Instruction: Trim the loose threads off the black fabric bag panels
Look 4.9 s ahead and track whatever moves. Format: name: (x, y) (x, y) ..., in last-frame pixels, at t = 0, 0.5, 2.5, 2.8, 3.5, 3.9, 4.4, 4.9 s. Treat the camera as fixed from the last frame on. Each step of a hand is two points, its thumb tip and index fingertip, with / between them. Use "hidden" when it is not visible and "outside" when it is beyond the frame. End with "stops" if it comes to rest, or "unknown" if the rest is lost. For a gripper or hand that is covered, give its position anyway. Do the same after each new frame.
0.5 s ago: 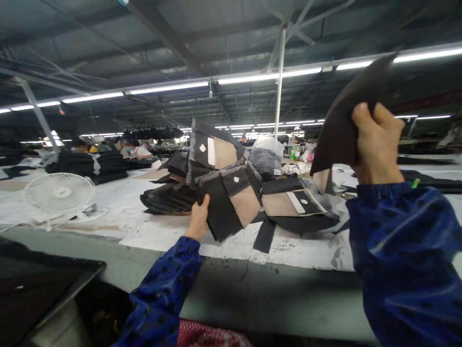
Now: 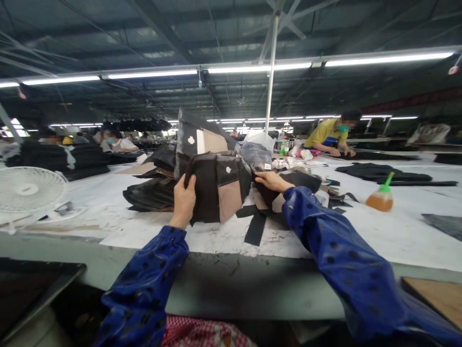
black bag panel with tan pocket: (215, 188) (218, 191) hidden (143, 247) (190, 253) (221, 287) (232, 335) (234, 346)
black bag panel with tan pocket and white strip: (292, 207) (292, 207) (280, 199) (280, 202) (285, 222) stops
dark fabric piece: (289, 186) (307, 184) hidden hidden hidden hidden hidden hidden
left hand: (195, 176)/(196, 175) (180, 156)/(180, 158) unknown
right hand: (255, 179)/(253, 173) (255, 167)/(255, 162) (300, 168)/(304, 169) unknown

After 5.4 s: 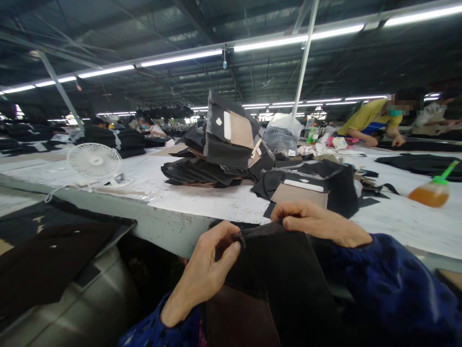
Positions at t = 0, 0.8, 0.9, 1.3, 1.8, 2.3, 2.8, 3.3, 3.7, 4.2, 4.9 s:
black bag panel with tan pocket: (260, 284) (263, 297) (263, 296) (260, 294) (258, 287) (250, 288) (276, 278) (270, 286) (252, 301) (247, 278) (249, 276)
left hand: (240, 240)/(241, 245) (256, 251)/(257, 251) (255, 250)/(256, 252) (249, 246)/(254, 247) (257, 237)/(256, 241) (226, 228)/(231, 213) (221, 218)/(230, 237) (231, 244)/(237, 249) (240, 251)/(248, 256) (214, 239)/(213, 216) (223, 258)/(221, 272)
right hand: (274, 219)/(274, 224) (261, 262)/(241, 224) (260, 255)/(243, 226) (264, 244)/(252, 231) (266, 238)/(258, 228) (260, 242)/(261, 243) (301, 204)/(302, 216) (291, 212)/(288, 201) (243, 265)/(239, 239) (235, 237)/(233, 234) (343, 183)/(334, 173)

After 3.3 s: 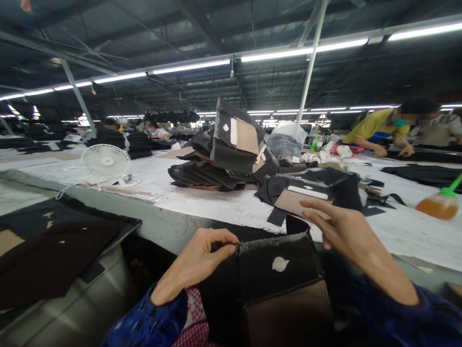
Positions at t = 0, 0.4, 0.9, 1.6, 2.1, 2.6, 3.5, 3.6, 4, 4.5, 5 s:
black bag panel with tan pocket: (274, 289) (256, 302) (251, 280) (253, 279) (249, 283) (242, 282) (236, 276) (234, 273) (245, 272) (229, 289) (224, 290)
left hand: (236, 246)/(242, 251) (245, 253)/(253, 258) (220, 240)/(219, 217) (228, 259)/(225, 274) (226, 250)/(224, 259) (212, 253)/(213, 251) (196, 257)/(200, 252) (198, 257)/(200, 255) (221, 234)/(224, 238) (228, 239)/(234, 240) (224, 236)/(227, 243)
right hand: (296, 217)/(293, 206) (247, 267)/(244, 241) (241, 239)/(238, 236) (347, 191)/(338, 180) (321, 188)/(319, 187) (285, 217)/(286, 221) (282, 219)/(284, 219) (282, 207)/(287, 209) (280, 220)/(275, 208) (235, 240)/(241, 240) (236, 245)/(231, 237)

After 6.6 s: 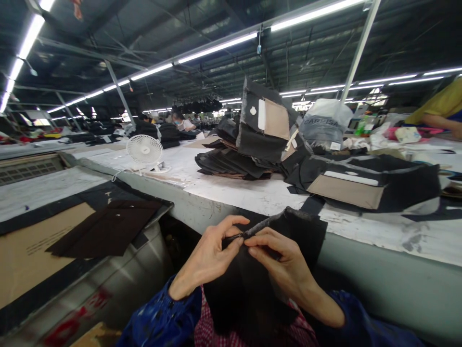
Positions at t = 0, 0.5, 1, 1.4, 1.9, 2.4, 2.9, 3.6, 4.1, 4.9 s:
black bag panel with tan pocket: (253, 275) (256, 272) (261, 268) (261, 265) (253, 260) (262, 265) (277, 271) (270, 269) stops
left hand: (242, 238)/(248, 225) (235, 236)/(238, 226) (256, 225)/(250, 195) (261, 216)/(261, 216) (250, 218)/(258, 218) (263, 216)/(262, 215) (271, 207)/(268, 223) (256, 195)/(263, 216) (256, 195)/(267, 218) (268, 218)/(271, 224)
right hand: (251, 246)/(246, 245) (245, 236)/(244, 223) (266, 213)/(259, 208) (322, 213)/(317, 214) (315, 211)/(316, 215) (311, 214)/(307, 217) (289, 233)/(290, 229) (282, 233)/(272, 224) (279, 233)/(271, 222) (285, 216)/(280, 203)

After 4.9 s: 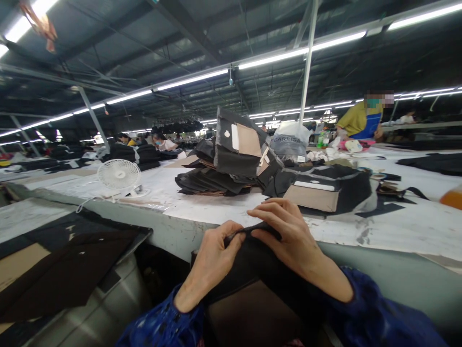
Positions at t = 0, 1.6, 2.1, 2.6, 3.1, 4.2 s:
black bag panel with tan pocket: (245, 284) (241, 186) (243, 200) (245, 200) stops
left hand: (242, 233)/(246, 238) (221, 200)/(226, 204) (245, 235)/(246, 222) (272, 228)/(275, 222) (288, 228)/(290, 234) (287, 226)/(285, 226)
right hand: (255, 228)/(249, 217) (263, 212)/(256, 207) (265, 240)/(259, 222) (291, 228)/(286, 227) (309, 227)/(305, 227) (298, 228)/(300, 232)

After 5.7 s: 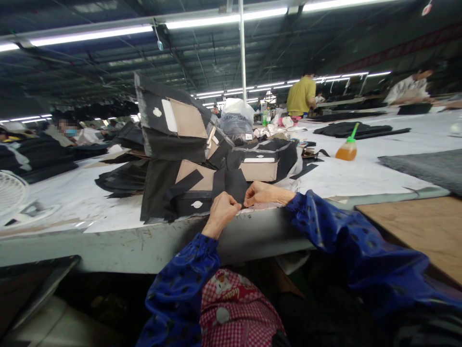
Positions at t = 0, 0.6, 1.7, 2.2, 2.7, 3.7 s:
left hand: (238, 206)/(238, 210) (228, 203)/(230, 198) (228, 208)/(228, 209) (229, 208)/(228, 211) (222, 210)/(222, 212) (210, 211)/(215, 203)
right hand: (247, 205)/(249, 207) (241, 204)/(241, 206) (243, 209)/(248, 204) (233, 203)/(234, 199) (231, 210)/(231, 210) (225, 210)/(221, 207)

